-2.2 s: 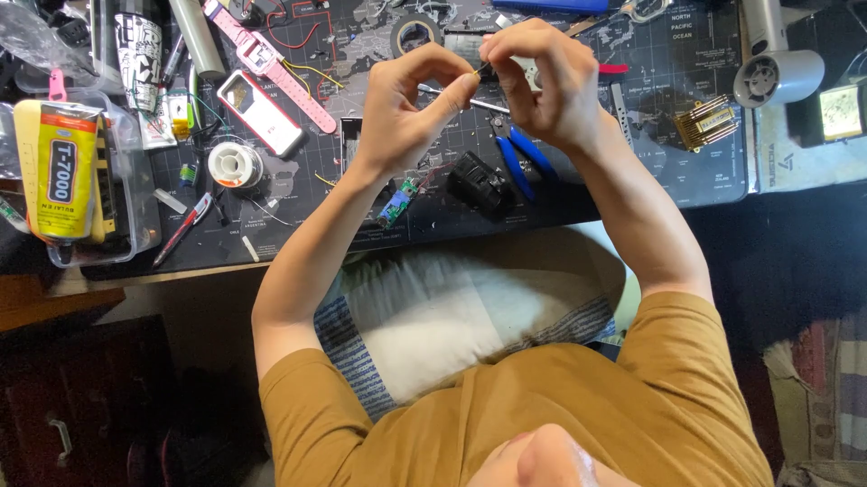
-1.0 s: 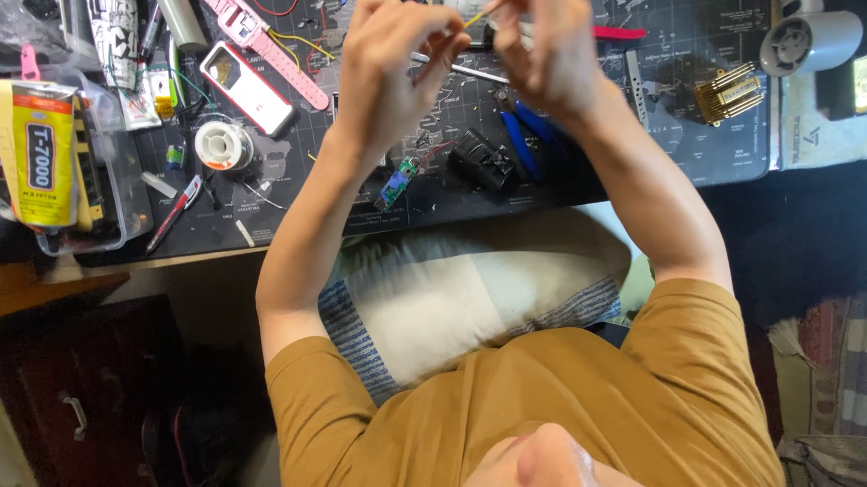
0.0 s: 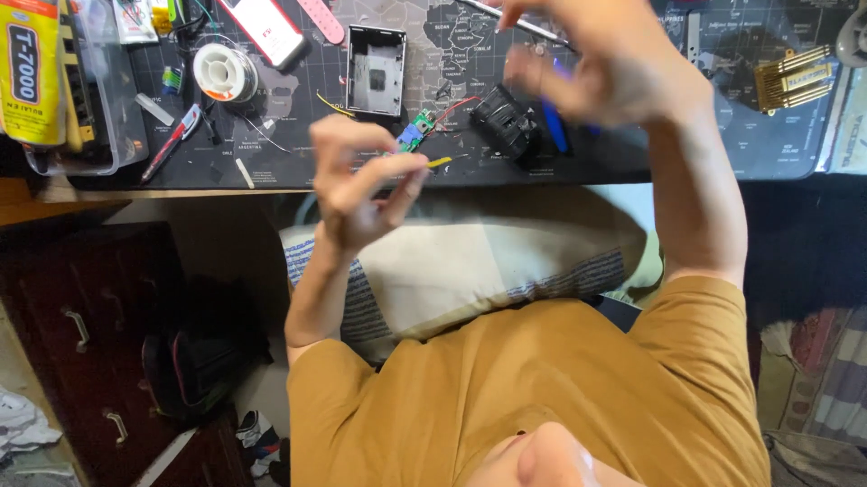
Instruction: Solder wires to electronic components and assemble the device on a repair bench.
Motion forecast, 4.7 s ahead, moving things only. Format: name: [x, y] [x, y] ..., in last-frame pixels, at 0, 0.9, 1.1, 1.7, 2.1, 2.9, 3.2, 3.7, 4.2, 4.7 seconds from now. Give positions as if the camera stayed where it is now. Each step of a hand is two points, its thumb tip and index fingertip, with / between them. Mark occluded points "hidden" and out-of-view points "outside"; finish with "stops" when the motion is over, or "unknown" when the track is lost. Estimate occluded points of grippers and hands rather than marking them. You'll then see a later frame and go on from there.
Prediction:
short yellow wire: [436, 162] [434, 202] [479, 176] [494, 150] [494, 149] [480, 154] [478, 152] [475, 148] [472, 144] [475, 140]
black taped battery pack: [505, 122] [506, 135] [512, 134] [525, 134] [521, 135] [496, 152] [496, 150] [491, 135] [491, 140] [497, 141]
small green and blue circuit board: [415, 133] [415, 133] [415, 133] [454, 123] [457, 110] [442, 114] [438, 109] [421, 101] [403, 116] [403, 116]
left hand: [422, 162]/[424, 164] [446, 192]/[421, 210] [464, 180]/[459, 183] [477, 153]/[471, 172] [492, 149]/[489, 141] [466, 156]/[474, 146] [471, 150]/[479, 153] [462, 148]/[468, 142] [464, 145]/[466, 145] [460, 141]/[465, 145]
right hand: [512, 60]/[512, 25] [489, 160]/[512, 113] [489, 167]/[509, 110] [486, 166]/[505, 99] [480, 170]/[510, 77] [474, 164]/[489, 127] [472, 157]/[477, 117] [486, 158]/[493, 77] [477, 158]/[496, 94] [483, 147]/[503, 111]

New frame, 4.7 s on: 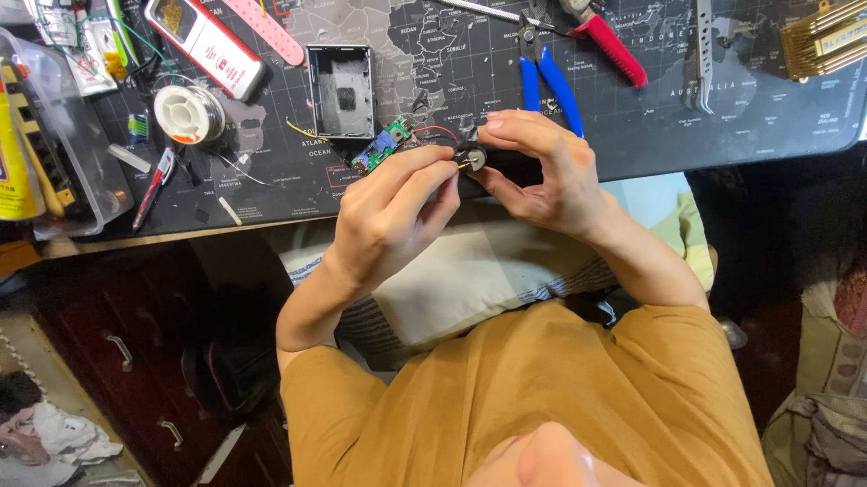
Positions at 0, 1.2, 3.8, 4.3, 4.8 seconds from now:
short yellow wire: [462, 165] [471, 157] [285, 236] [276, 250] [267, 241]
black taped battery pack: [488, 158] [478, 147] [470, 111] stops
left hand: [446, 167]/[451, 172] [462, 157]/[462, 157] [272, 238]/[275, 244] [264, 252]/[272, 245] [256, 248]/[268, 236]
right hand: [475, 163]/[490, 127] [486, 152]/[483, 151] [832, 229]/[744, 171] [400, 255]/[410, 246] [389, 259]/[401, 249]

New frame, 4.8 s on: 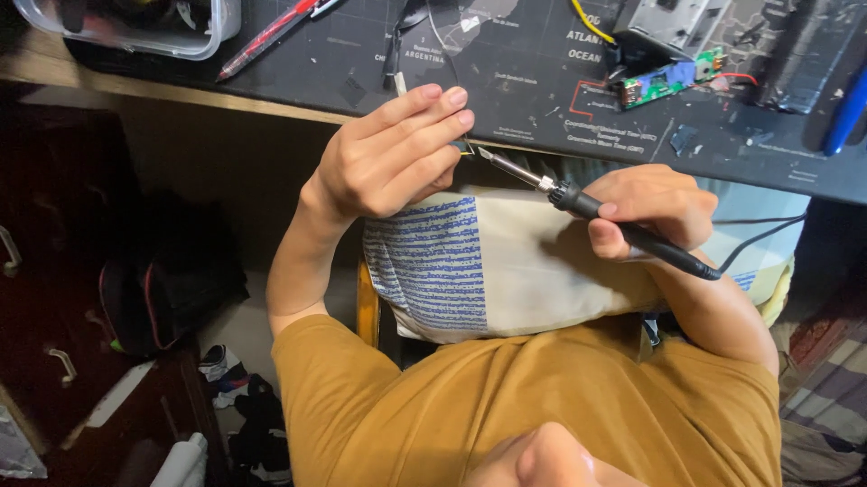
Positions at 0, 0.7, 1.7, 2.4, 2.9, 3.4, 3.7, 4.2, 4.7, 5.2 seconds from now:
short yellow wire: [465, 153] [467, 153] [469, 148] [471, 146] [469, 146] [465, 149] [543, 156] [697, 169] [706, 111] [763, 47]
black taped battery pack: [810, 57] [810, 57] [810, 57] [810, 57] [810, 57] [810, 57] [810, 57] [810, 57] [825, 53] [859, 32]
small green and blue circuit board: [671, 80] [671, 80] [671, 80] [671, 80] [671, 80] [671, 80] [671, 80] [671, 80] [679, 77] [687, 73]
black soldering iron: [596, 212] [587, 211] [586, 208] [587, 207] [585, 206] [607, 207] [759, 218] outside outside outside
left hand: [457, 159]/[457, 146] [460, 162]/[459, 143] [459, 155]/[461, 144] [463, 155]/[466, 144] [463, 151]/[467, 143] [455, 149]/[459, 154] [492, 181]/[476, 174] [761, 185]/[736, 179] [769, 107]/[766, 110] [818, 46]/[819, 46]
right hand: [598, 220]/[615, 211] [593, 220]/[606, 215] [588, 218]/[603, 210] [582, 218]/[596, 207] [581, 216]/[594, 208] [603, 217]/[616, 208] [764, 250]/[771, 221] outside [836, 149]/outside [860, 84]/outside

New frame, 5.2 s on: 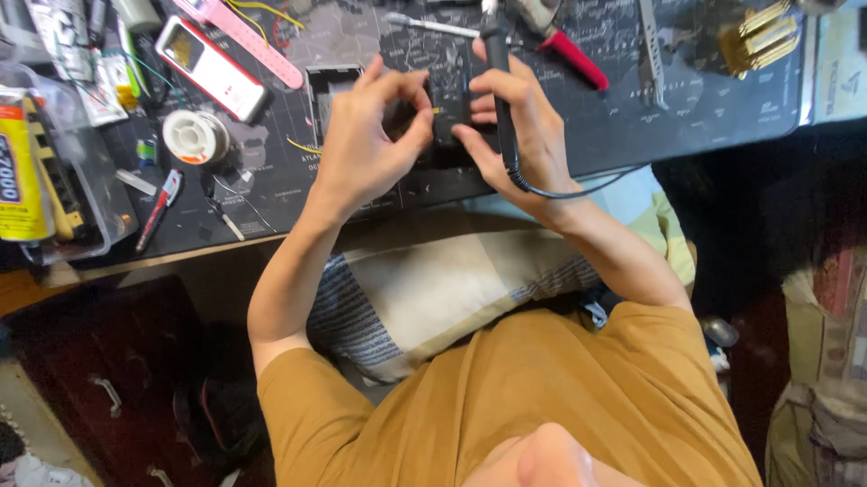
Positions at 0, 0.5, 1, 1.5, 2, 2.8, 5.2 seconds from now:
short yellow wire: [433, 111] [403, 103] [336, 110] [274, 117] stops
black taped battery pack: [450, 92] [448, 105] [445, 94] [447, 91] [441, 82] [437, 81] [450, 114]
small green and blue circuit board: [389, 147] [391, 143] [385, 147] [409, 130] hidden hidden hidden
black soldering iron: [497, 65] [474, 84] [492, 60] [510, 41] [519, 55] [527, 79] hidden
left hand: [423, 111]/[420, 113] [385, 97]/[386, 102] [377, 137]/[352, 100] [453, 111]/[433, 81] [441, 116]/[432, 84] [444, 122]/[433, 96] [468, 144]/[464, 137]
right hand: [458, 122]/[473, 88] [470, 135]/[464, 117] [463, 115]/[480, 94] [465, 98]/[492, 70] [467, 115]/[506, 90] [472, 136]/[501, 94] unknown

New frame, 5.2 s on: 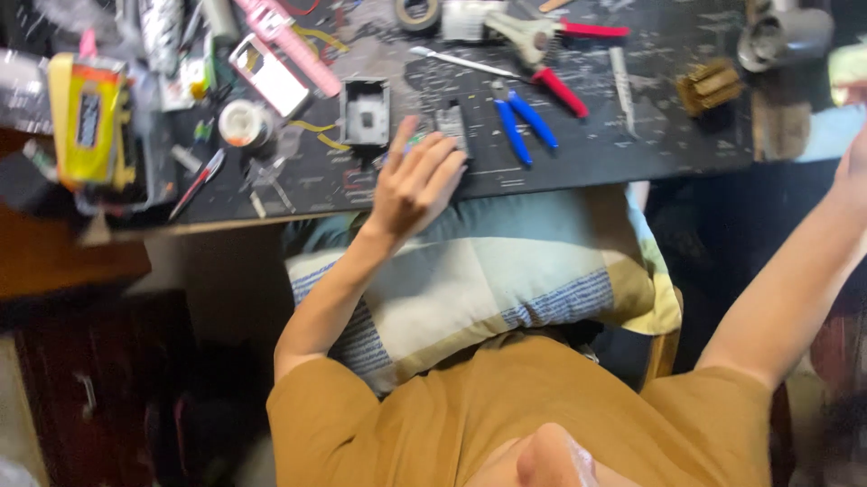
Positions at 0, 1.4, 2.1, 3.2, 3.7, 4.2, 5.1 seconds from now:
clear-handled scissors: hidden [546, 6] [546, 6] hidden hidden [655, 2] [507, 122]
strip of black tape: [243, 167] [243, 167] [234, 168] [364, 111] [428, 79] [446, 71] [475, 60]
left hand: [466, 160]/[463, 151] [409, 234]/[405, 227] [240, 172]/[231, 165] [360, 120]/[360, 122] [415, 85]/[422, 88] [437, 80]/[436, 93] [481, 75]/[475, 87]

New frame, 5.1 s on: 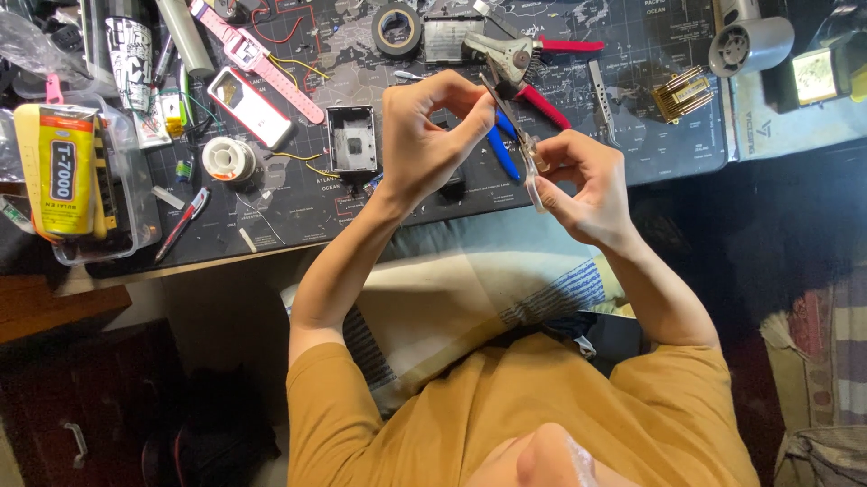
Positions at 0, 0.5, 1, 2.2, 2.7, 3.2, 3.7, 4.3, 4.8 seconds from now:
black taped battery pack: [453, 155] [453, 155] [453, 155] [453, 155] [453, 155] [449, 155] [438, 129] [435, 111] [431, 114]
clear-handled scissors: [522, 142] [532, 138] [500, 137] hidden hidden hidden hidden hidden hidden
strip of black tape: [488, 84] hidden hidden [273, 162] stops
small black tape piece: hidden hidden [458, 117] hidden [449, 203] [473, 174] [468, 187] [464, 165] [461, 144]
left hand: [493, 98]/[488, 109] [488, 107]/[485, 119] [281, 163]/[261, 137] [434, 189]/[427, 192] [451, 204]/[447, 207] [451, 178]/[446, 147] [431, 130]/[437, 110] [430, 115]/[437, 100] [428, 118]/[433, 104]
right hand: [528, 177]/[533, 166] [531, 165]/[534, 170] [522, 145]/[534, 139] [554, 93]/[557, 88] [455, 197]/[451, 199] [481, 167]/[481, 169] [473, 176]/[470, 168] [469, 177]/[473, 169] [467, 138]/[464, 135]

